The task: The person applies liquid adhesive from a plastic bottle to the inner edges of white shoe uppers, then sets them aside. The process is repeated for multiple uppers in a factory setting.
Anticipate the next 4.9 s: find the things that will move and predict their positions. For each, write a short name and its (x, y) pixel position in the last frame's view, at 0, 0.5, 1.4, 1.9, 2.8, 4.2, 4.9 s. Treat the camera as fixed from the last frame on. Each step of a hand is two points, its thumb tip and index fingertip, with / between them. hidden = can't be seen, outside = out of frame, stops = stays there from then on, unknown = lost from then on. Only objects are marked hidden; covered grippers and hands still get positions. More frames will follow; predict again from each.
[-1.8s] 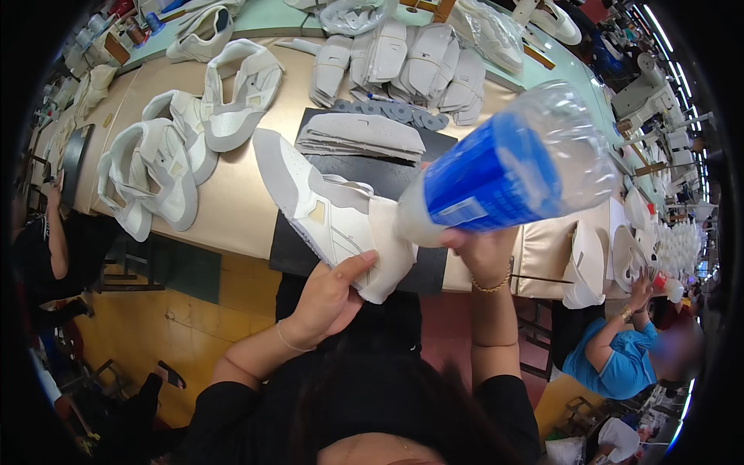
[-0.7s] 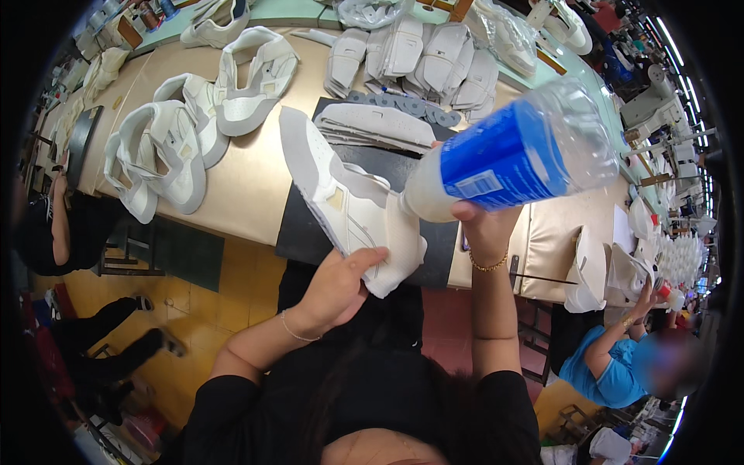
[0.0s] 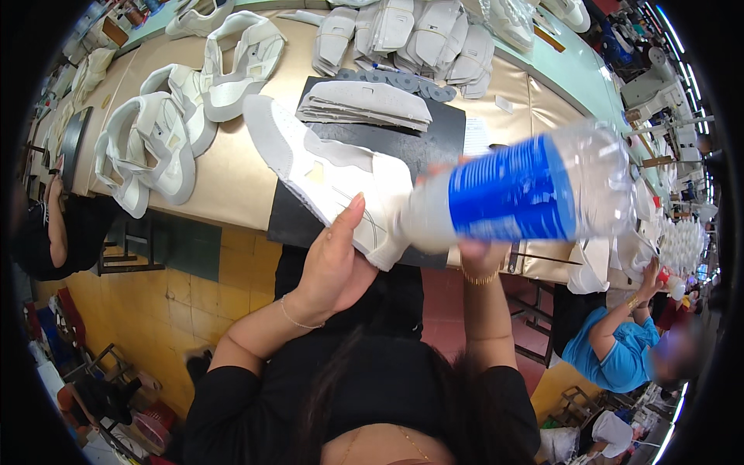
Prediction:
white shoe upper with grey toe: (335, 186) (327, 181) (325, 173) (312, 179) (317, 176) (306, 104) (277, 117)
clear plastic bottle with blue label: (511, 192) (514, 210) (508, 266) (504, 224) (496, 249) (607, 189) (596, 197)
left hand: (357, 197)/(392, 180) (338, 180)/(374, 161) (312, 166)/(363, 142) (285, 173)/(333, 150) (293, 170)/(349, 146) (264, 154)/(289, 88) (181, 147)/(233, 78)
right hand: (440, 247)/(457, 154) (451, 271)/(465, 160) (438, 296)/(485, 197) (440, 266)/(479, 152) (444, 314)/(470, 183) (576, 250)/(566, 75) (606, 282)/(584, 120)

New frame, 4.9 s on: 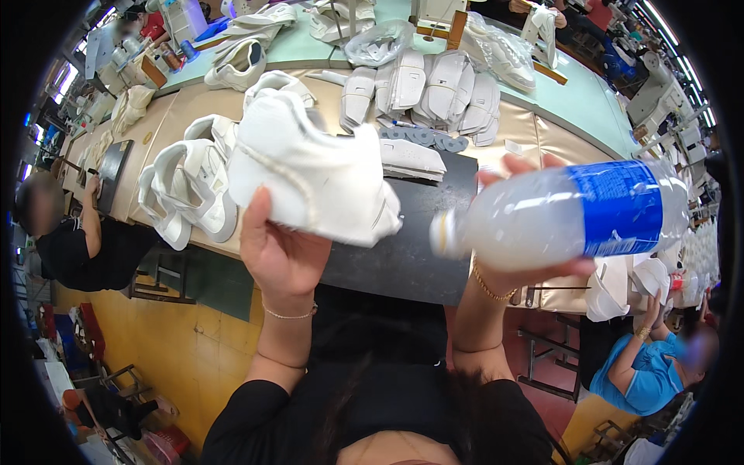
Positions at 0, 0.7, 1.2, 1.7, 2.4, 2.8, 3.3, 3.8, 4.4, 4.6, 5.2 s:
white shoe upper with grey toe: (312, 174) (338, 212) (319, 197) (304, 191) (311, 188) (327, 202) (340, 207) (332, 184) (344, 194) (361, 201) (369, 204)
clear plastic bottle with blue label: (570, 215) (527, 167) (532, 183) (530, 186) (540, 227) (542, 175) (528, 187) (503, 239) (561, 164) (557, 182) (535, 247)
left hand: (237, 193)/(275, 141) (248, 207)/(280, 154) (263, 213)/(308, 155) (288, 208)/(326, 151) (280, 203)/(331, 152) (232, 207)/(275, 154) (260, 202)/(295, 155) (274, 196)/(323, 155) (275, 200)/(323, 157) (275, 195)/(316, 151) (289, 190)/(330, 150)
right hand: (594, 290)/(551, 151) (487, 197)/(499, 114) (505, 230)/(483, 115) (450, 245)/(475, 116) (490, 306)/(501, 132) (524, 218)/(502, 102) (506, 226)/(482, 116) (435, 314)/(437, 148) (561, 200)/(525, 112) (531, 217)/(526, 123) (475, 288)/(536, 153)

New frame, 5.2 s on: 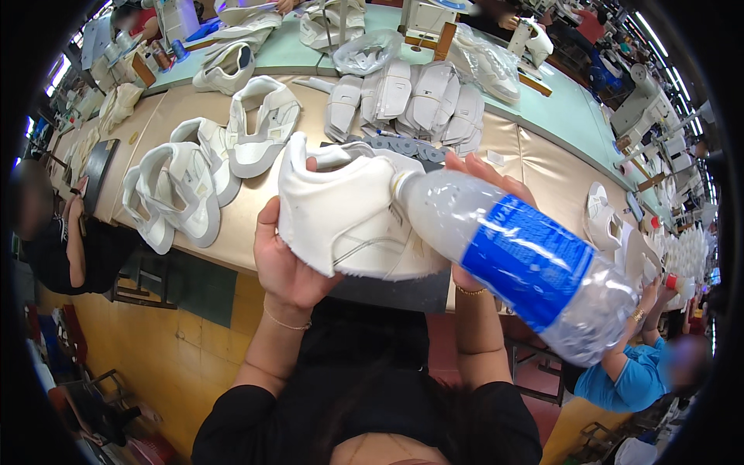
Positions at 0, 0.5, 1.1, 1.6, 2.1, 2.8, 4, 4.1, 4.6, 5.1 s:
white shoe upper with grey toe: (355, 212) (341, 205) (349, 218) (344, 226) (341, 199) (342, 213) (366, 231) (364, 229) (359, 227) (358, 228)
clear plastic bottle with blue label: (517, 256) (527, 205) (548, 123) (523, 136) (517, 130) stops
glue squeeze bottle with red band: (484, 265) (484, 265) (484, 265) (484, 265) (484, 265) (485, 228) (347, 203) (344, 201) (317, 206) (326, 213)
left hand: (276, 196)/(318, 157) (289, 208)/(341, 175) (269, 208)/(309, 186) (263, 207)/(302, 201) (269, 198)/(272, 181) (281, 187)/(280, 175) (344, 233)/(348, 204) stops
right hand: (458, 295)/(520, 166) (496, 241)/(472, 133) (521, 128)/(531, 127) (503, 143)/(521, 137) (517, 202)/(530, 191) (479, 263)/(499, 254) (389, 215)/(415, 193) (388, 214)/(413, 192) (377, 214)/(399, 196) (372, 223)/(392, 202)

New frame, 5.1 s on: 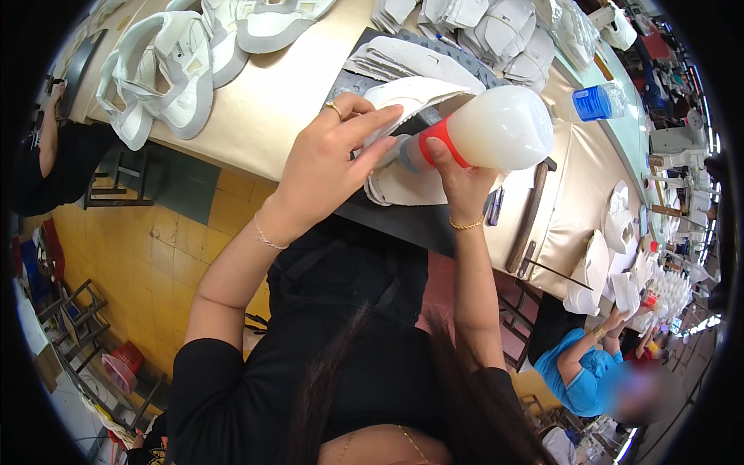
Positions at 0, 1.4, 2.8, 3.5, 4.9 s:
white shoe upper with grey toe: (409, 142) (420, 145) (414, 146) (429, 142) (414, 137)
glue squeeze bottle with red band: (484, 133) (509, 124) (483, 150) (536, 161) (480, 172)
left hand: (382, 143)/(398, 112) (391, 145)/(401, 116) (385, 148)/(396, 119) (392, 146)/(402, 118) (354, 155)/(366, 128)
right hand: (427, 140)/(452, 122) (453, 123)/(479, 112) (446, 163)/(455, 139) (507, 150)/(523, 134) (416, 166)/(445, 140)

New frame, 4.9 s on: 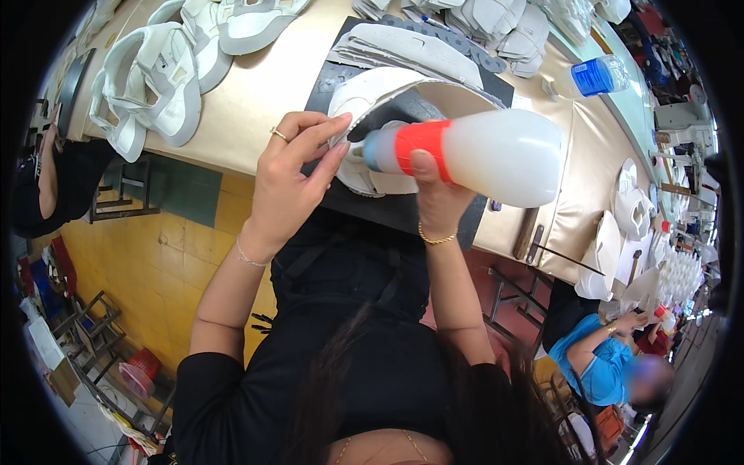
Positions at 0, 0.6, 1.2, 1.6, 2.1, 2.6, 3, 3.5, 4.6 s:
white shoe upper with grey toe: (401, 122) (393, 121) (395, 120) (396, 120) (385, 124) (431, 137) (480, 126) (532, 121) (459, 116)
glue squeeze bottle with red band: (471, 153) (448, 148) (478, 125) (456, 141) (443, 138) (540, 176) (635, 131) (635, 156) (548, 169)
right hand: (405, 153)/(435, 123) (377, 164)/(402, 132) (420, 128)/(451, 108) (402, 146)/(429, 124) (376, 156)/(402, 130) (552, 172)/(530, 151) (639, 133)/(606, 89) (629, 175)/(608, 103) (515, 148)/(532, 147)

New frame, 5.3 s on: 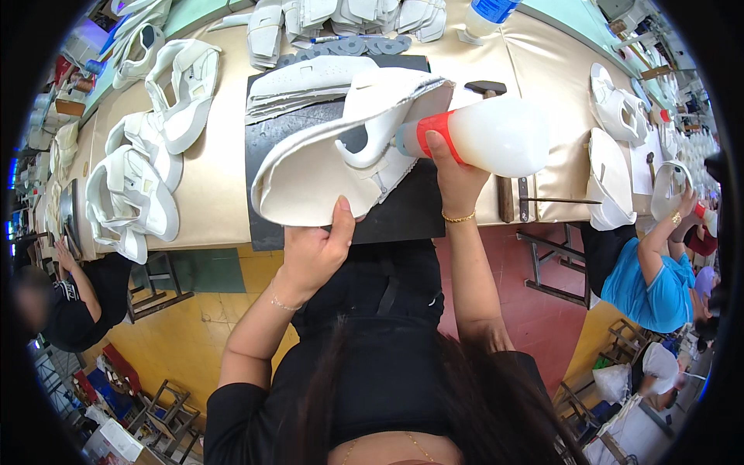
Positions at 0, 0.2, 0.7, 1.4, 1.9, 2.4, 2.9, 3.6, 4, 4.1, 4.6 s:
white shoe upper with grey toe: (346, 149) (340, 165) (327, 178) (341, 166) (331, 173) (309, 182) (303, 181) (301, 175) (301, 174) stops
glue squeeze bottle with red band: (479, 136) (467, 148) (427, 137) (473, 129) (456, 134) (418, 117) (415, 118) (425, 114) (426, 108) (424, 106) (418, 114)
left hand: (344, 204)/(353, 194) (336, 218)/(305, 175) (332, 231)/(290, 185) (344, 215)/(324, 171) (332, 228)/(305, 184) (320, 231)/(312, 211) (318, 230)/(312, 210) (315, 226)/(309, 208) (311, 224)/(307, 207) (312, 223)/(308, 206) (314, 219)/(311, 202)
right hand: (427, 135)/(447, 122) (412, 152)/(434, 134) (353, 156)/(374, 130) (414, 135)/(438, 118) (403, 138)/(423, 119) (357, 136)/(381, 106) (352, 148)/(372, 121) (355, 140)/(377, 109) (352, 136)/(375, 103) (351, 136)/(374, 102) (354, 148)/(374, 118)

